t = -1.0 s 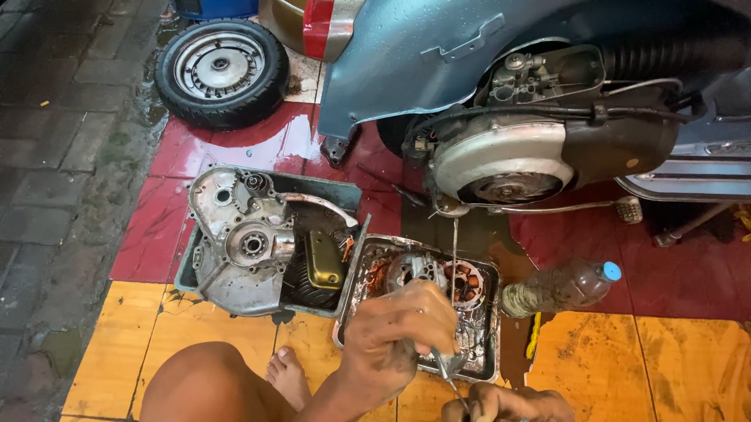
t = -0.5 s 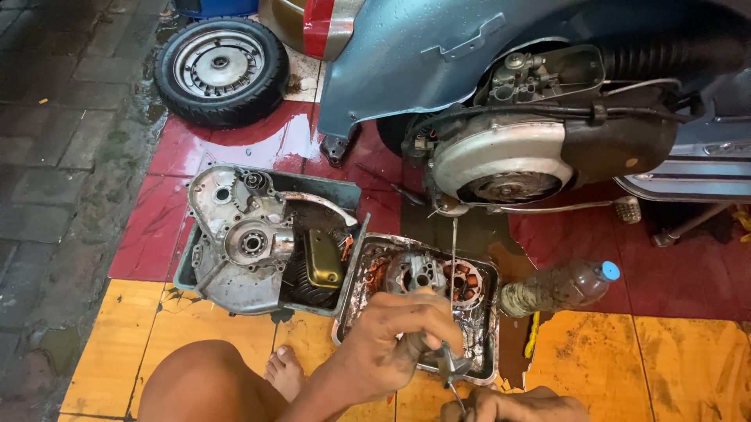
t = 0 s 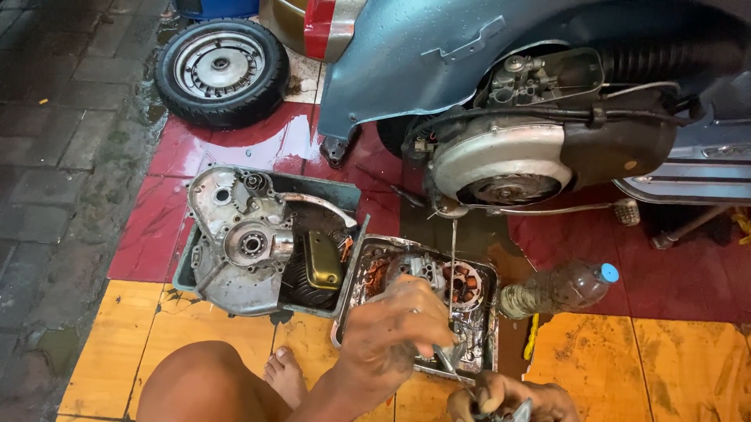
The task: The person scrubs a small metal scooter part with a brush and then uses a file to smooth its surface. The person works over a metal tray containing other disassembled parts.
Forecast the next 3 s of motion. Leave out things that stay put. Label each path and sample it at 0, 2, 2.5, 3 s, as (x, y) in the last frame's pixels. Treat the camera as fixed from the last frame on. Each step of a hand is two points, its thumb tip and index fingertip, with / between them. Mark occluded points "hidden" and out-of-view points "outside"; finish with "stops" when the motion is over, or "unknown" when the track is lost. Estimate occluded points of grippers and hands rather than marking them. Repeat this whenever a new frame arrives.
flat dark metal carburetor slide: (447, 355) (456, 372) (457, 372) (463, 375)
carburetor cap with spring and rod: (510, 414) (527, 410) (539, 406) (549, 403)
left hand: (439, 323)/(452, 345) (439, 371)/(418, 384) (443, 365)/(450, 360) (445, 380)/(446, 374)
right hand: (548, 416)/(491, 404) (586, 405)/(544, 409) unknown

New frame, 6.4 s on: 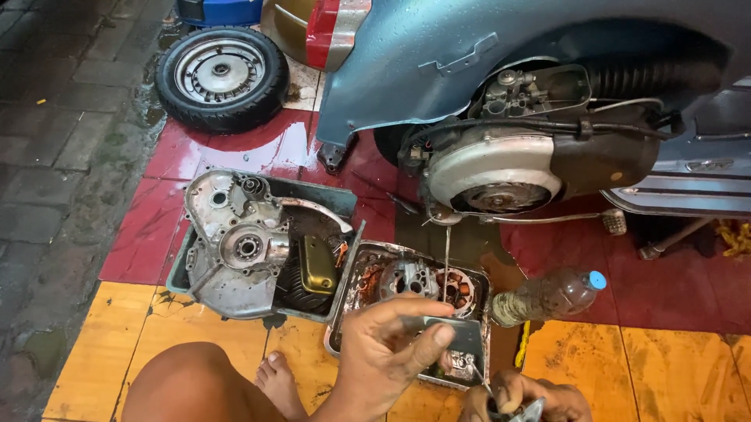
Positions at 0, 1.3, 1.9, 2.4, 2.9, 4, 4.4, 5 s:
flat dark metal carburetor slide: (455, 338) (441, 357) (441, 369) (440, 357) (442, 347) (443, 352) (442, 350) (445, 358)
carburetor cap with spring and rod: (516, 411) (501, 418) (502, 415) (490, 409) (499, 396) (499, 402) stops
left hand: (449, 333)/(450, 313) (437, 338)/(430, 344) (443, 340)/(433, 353) (433, 329)/(437, 336) (427, 334)/(439, 324) (422, 336)/(442, 325) (425, 332)/(439, 323) (426, 337)/(446, 329)
right hand: (561, 409)/(511, 405) outside outside/(489, 408) (512, 417)/(485, 401) (510, 381)/(489, 379) (516, 405)/(512, 396) (517, 395)/(515, 393) (515, 404)/(487, 386)

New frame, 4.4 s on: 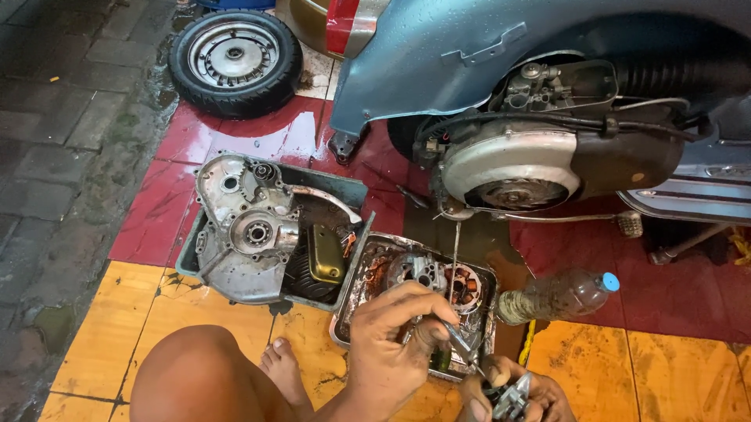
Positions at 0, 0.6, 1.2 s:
right hand: (527, 394)/(526, 391) (527, 402)/(498, 383) (524, 404)/(499, 385)

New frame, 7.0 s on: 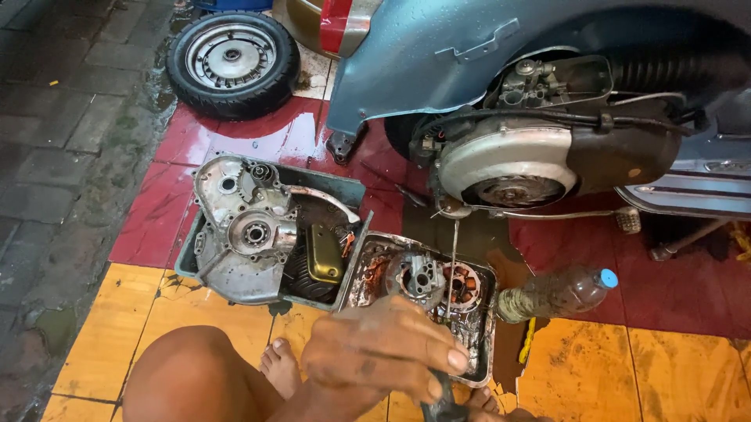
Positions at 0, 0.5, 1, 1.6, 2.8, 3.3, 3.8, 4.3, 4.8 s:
flat dark metal carburetor slide: (444, 403) (444, 386) (445, 373) (461, 361) (455, 360) (458, 363) (459, 362) (457, 350) (457, 347)
carburetor cap with spring and rod: hidden hidden (508, 410) (523, 410) (524, 406) (521, 405) (523, 403) (527, 391) (525, 352)
left hand: (424, 381)/(442, 391) (276, 366)/(438, 376) (446, 356)/(456, 356) (450, 342)/(475, 324) (455, 362)/(458, 348) (452, 354)/(460, 346) (456, 363)/(459, 354) (450, 362)/(456, 351) (455, 347)/(425, 353)

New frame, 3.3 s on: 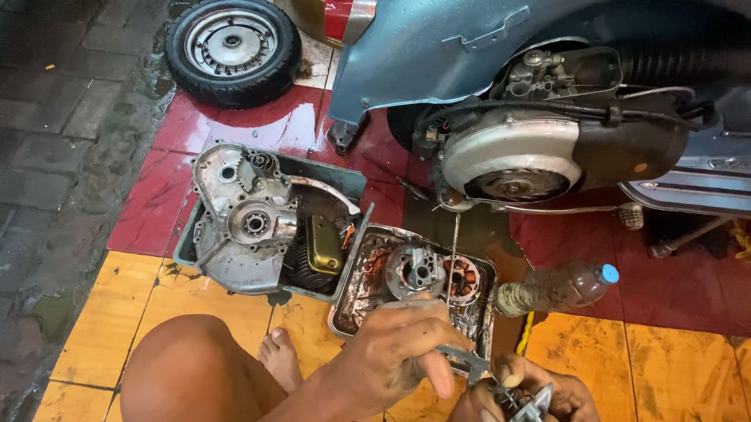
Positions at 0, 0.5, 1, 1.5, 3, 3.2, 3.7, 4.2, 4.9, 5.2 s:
flat dark metal carburetor slide: (465, 361) (467, 361) (464, 348) (465, 346) (462, 351) (462, 351) (459, 344) (458, 341) (460, 342) (463, 345)
carburetor cap with spring and rod: (527, 404) (529, 402) (532, 390) (531, 350) (522, 375) (521, 376) (520, 364) (517, 358) stops
left hand: (459, 352)/(467, 345) (464, 362)/(466, 353) (458, 361)/(463, 349) (463, 345)/(431, 351) (459, 318)/(438, 358) (459, 317)/(435, 358) (456, 319)/(442, 350) (455, 316)/(449, 342) (456, 315)/(448, 346) (461, 319)/(454, 348)
right hand: (569, 421)/(513, 381) (557, 413)/(493, 353) (552, 393)/(495, 332) (565, 350)/(488, 321) (488, 358)/(488, 338) (487, 361)/(485, 339) (488, 353)/(490, 328) (486, 347)/(488, 322) (485, 348)/(488, 321) (493, 351)/(490, 326)

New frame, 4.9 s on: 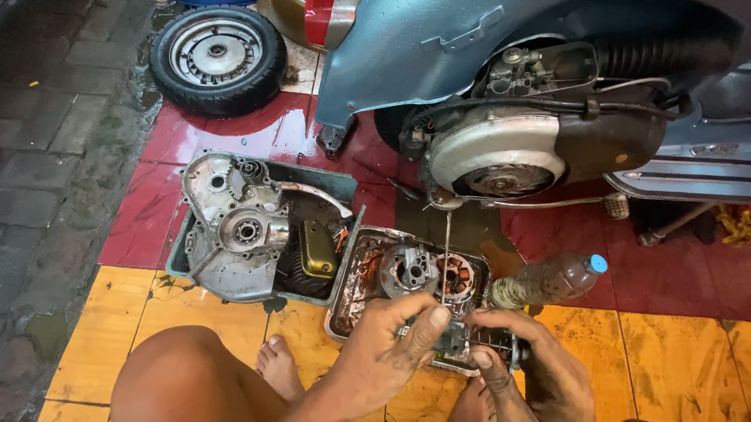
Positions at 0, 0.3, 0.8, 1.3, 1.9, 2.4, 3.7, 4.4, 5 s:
flat dark metal carburetor slide: (452, 340) (455, 342) (458, 341) (458, 341) (457, 342) (451, 336) (446, 331) (436, 310) (410, 278)
carburetor cap with spring and rod: (510, 351) (513, 349) (513, 347) (512, 344) (511, 346) (505, 343) (507, 344) (500, 338) (459, 318)
left hand: (447, 313)/(441, 345) (452, 317)/(447, 346) (454, 319)/(451, 344) (454, 320)/(452, 339) (453, 319)/(447, 339) (444, 309)/(432, 351) (426, 303)/(447, 332) (450, 314)/(458, 310) (412, 262)/(424, 289)
right hand: (476, 344)/(478, 318) (484, 347)/(481, 323) (489, 346)/(479, 322) (487, 344)/(476, 320) (484, 344)/(473, 323) (477, 352)/(472, 322) (475, 351)/(477, 318) (464, 342)/(467, 307) (465, 327)/(445, 298)

